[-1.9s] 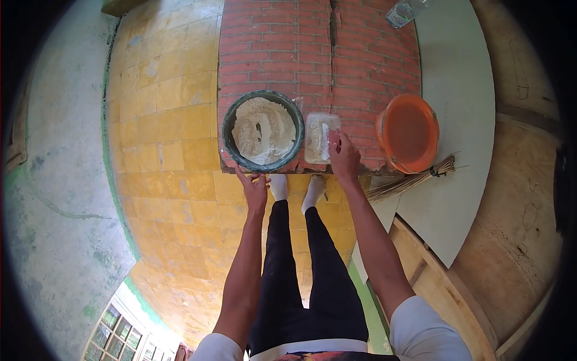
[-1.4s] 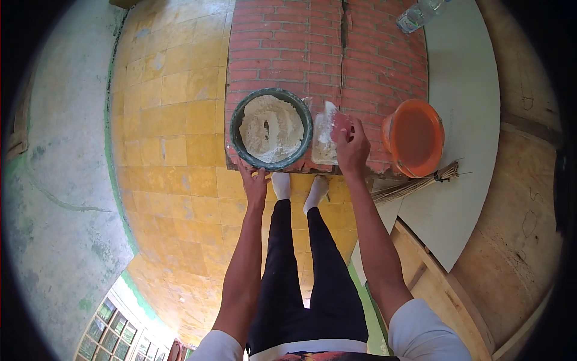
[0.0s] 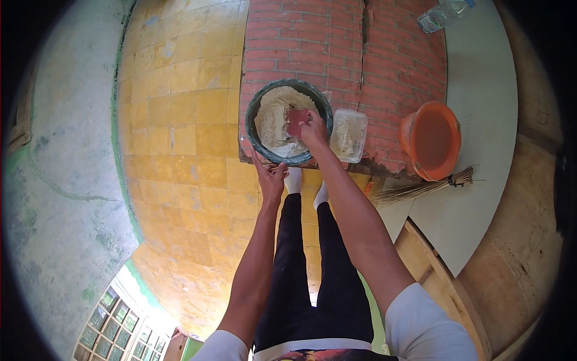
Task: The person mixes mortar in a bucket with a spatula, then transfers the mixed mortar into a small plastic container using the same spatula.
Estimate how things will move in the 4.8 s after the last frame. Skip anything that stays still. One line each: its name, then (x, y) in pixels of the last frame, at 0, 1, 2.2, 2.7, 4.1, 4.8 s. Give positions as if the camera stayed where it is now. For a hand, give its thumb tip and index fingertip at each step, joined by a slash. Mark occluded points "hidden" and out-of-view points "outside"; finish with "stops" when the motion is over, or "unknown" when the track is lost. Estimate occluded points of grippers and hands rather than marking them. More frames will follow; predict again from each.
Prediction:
red plastic spatula: (296, 124) (329, 131) (375, 140) (373, 139) (306, 124) (283, 128)
left hand: (283, 163)/(252, 148) (286, 163)/(265, 158) (291, 166)/(271, 161) (291, 164)/(269, 160) (282, 161)/(256, 152) (287, 165)/(258, 155)
right hand: (299, 122)/(305, 111) (338, 132)/(339, 123) (384, 143)/(389, 133) (379, 140)/(384, 127) (319, 126)/(314, 114) (289, 129)/(280, 120)

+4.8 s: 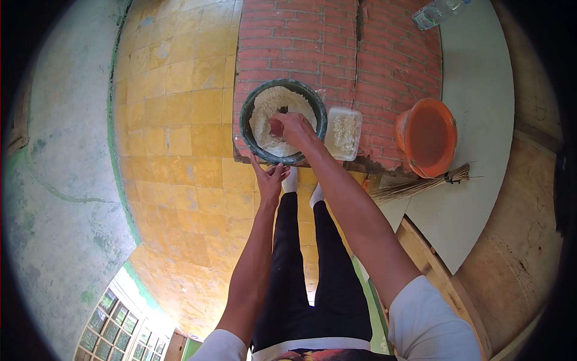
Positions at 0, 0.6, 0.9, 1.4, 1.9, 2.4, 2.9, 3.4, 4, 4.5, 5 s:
red plastic spatula: (277, 127) (283, 123) (289, 123) (282, 125) (297, 128) (353, 137) (350, 136) (352, 134) (351, 133) (317, 124) (309, 127)
left hand: (281, 164)/(252, 154) (286, 165)/(257, 158) (280, 161)/(250, 150) (281, 162)/(250, 151) (280, 162)/(249, 150) (270, 160)/(261, 157) (269, 161)/(262, 159) (270, 161)/(261, 159) (269, 161)/(258, 157) (278, 164)/(251, 154) (286, 166)/(260, 157)
right hand: (283, 128)/(273, 118) (292, 121)/(291, 108) (295, 123)/(298, 111) (287, 124)/(289, 115) (307, 126)/(308, 118) (362, 135)/(364, 129) (358, 136)/(364, 127) (358, 136)/(362, 124) (356, 135)/(362, 124) (325, 126)/(330, 115) (312, 129)/(318, 119)

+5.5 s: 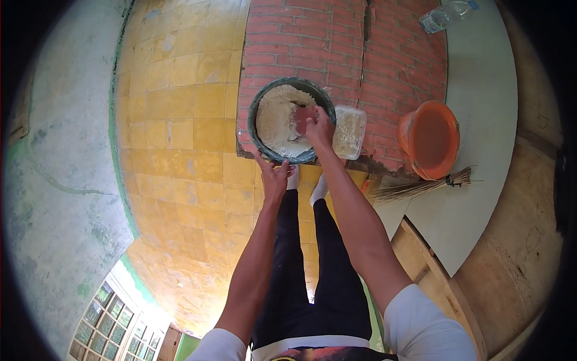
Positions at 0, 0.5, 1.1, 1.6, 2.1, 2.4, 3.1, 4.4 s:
red plastic spatula: (303, 120) (286, 125) (323, 130) (370, 136) (364, 134) (358, 134) (361, 132) (354, 133)
right hand: (310, 119)/(314, 107) (296, 121)/(294, 111) (336, 128)/(334, 120) (381, 138)/(385, 130) (372, 137)/(375, 125) (366, 135)/(372, 123) (365, 136)/(372, 121) (358, 138)/(364, 124)

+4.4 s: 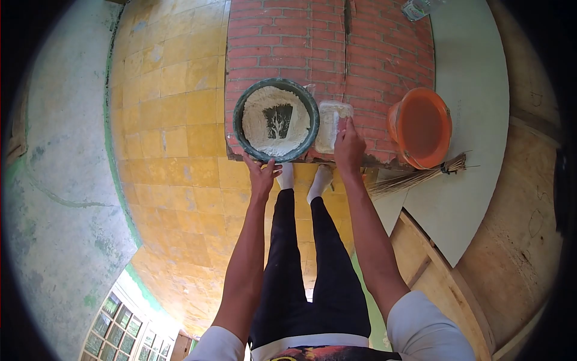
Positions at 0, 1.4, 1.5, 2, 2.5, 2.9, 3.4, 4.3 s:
red plastic spatula: (340, 127) (264, 128) (265, 119) (272, 122) (272, 121) (331, 122) (340, 128) (343, 126)
left hand: (273, 160)/(247, 149) (269, 160)/(241, 148) (269, 161)/(241, 149) (274, 162)/(243, 148) (271, 161)/(242, 149) (261, 157)/(248, 149) (266, 158)/(264, 157) (266, 157)/(265, 156)
right hand: (344, 132)/(349, 117) (272, 120)/(265, 113) (273, 116)/(270, 107) (280, 119)/(283, 110) (282, 116)/(282, 110) (343, 121)/(343, 114) (350, 128)/(353, 121) (353, 126)/(358, 117)

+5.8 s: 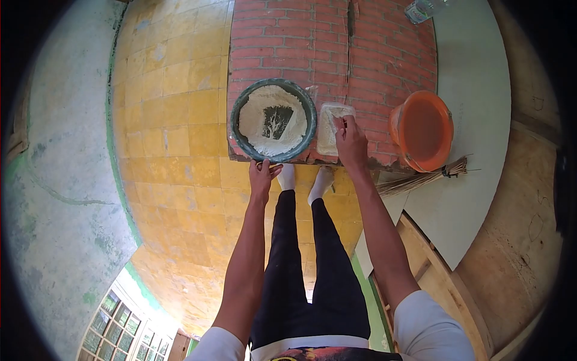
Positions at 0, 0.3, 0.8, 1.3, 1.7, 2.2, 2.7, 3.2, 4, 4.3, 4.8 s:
red plastic spatula: (336, 125) (338, 128) (341, 130) (345, 134) (348, 132) (346, 121) (332, 125) (350, 131) (289, 119) (271, 125) (262, 120)
left hand: (267, 157)/(267, 157) (267, 158)/(267, 156) (267, 158)/(267, 157) (267, 158)/(267, 156) (267, 158)/(267, 156) (268, 158)/(267, 157) (267, 158)/(268, 158) (267, 158)/(268, 158) (267, 157)/(267, 160) (265, 158)/(241, 147) (267, 159)/(235, 148)
right hand: (344, 129)/(345, 119) (344, 132)/(347, 123) (349, 133)/(353, 123) (353, 136)/(358, 126) (355, 135)/(358, 124) (348, 127)/(347, 116) (342, 136)/(338, 123) (357, 134)/(360, 122) (300, 118)/(299, 106) (278, 122)/(282, 114) (271, 116)/(275, 106)

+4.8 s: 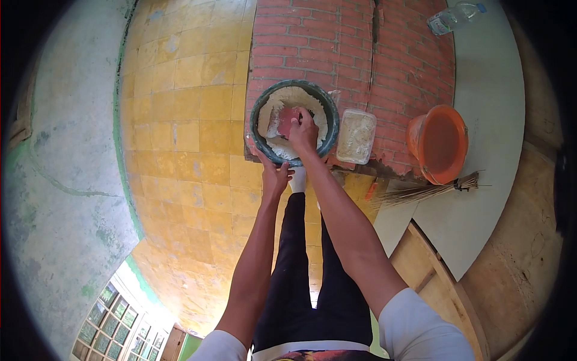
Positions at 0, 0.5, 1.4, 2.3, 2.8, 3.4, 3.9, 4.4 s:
red plastic spatula: (284, 122) (308, 115) (343, 143) (376, 133) (360, 134) (375, 135) (371, 130) (364, 128)
left hand: (286, 163)/(253, 149) (284, 161)/(253, 146) (286, 162)/(259, 153) (330, 171)/(327, 165) (346, 170)/(333, 150) (345, 171)/(339, 152) stops
right hand: (294, 118)/(298, 108) (317, 113)/(321, 102) (355, 141)/(354, 134) (378, 133)/(382, 124) (364, 139)/(363, 133) (377, 136)/(376, 132) (372, 141)/(371, 130) (367, 138)/(365, 130)

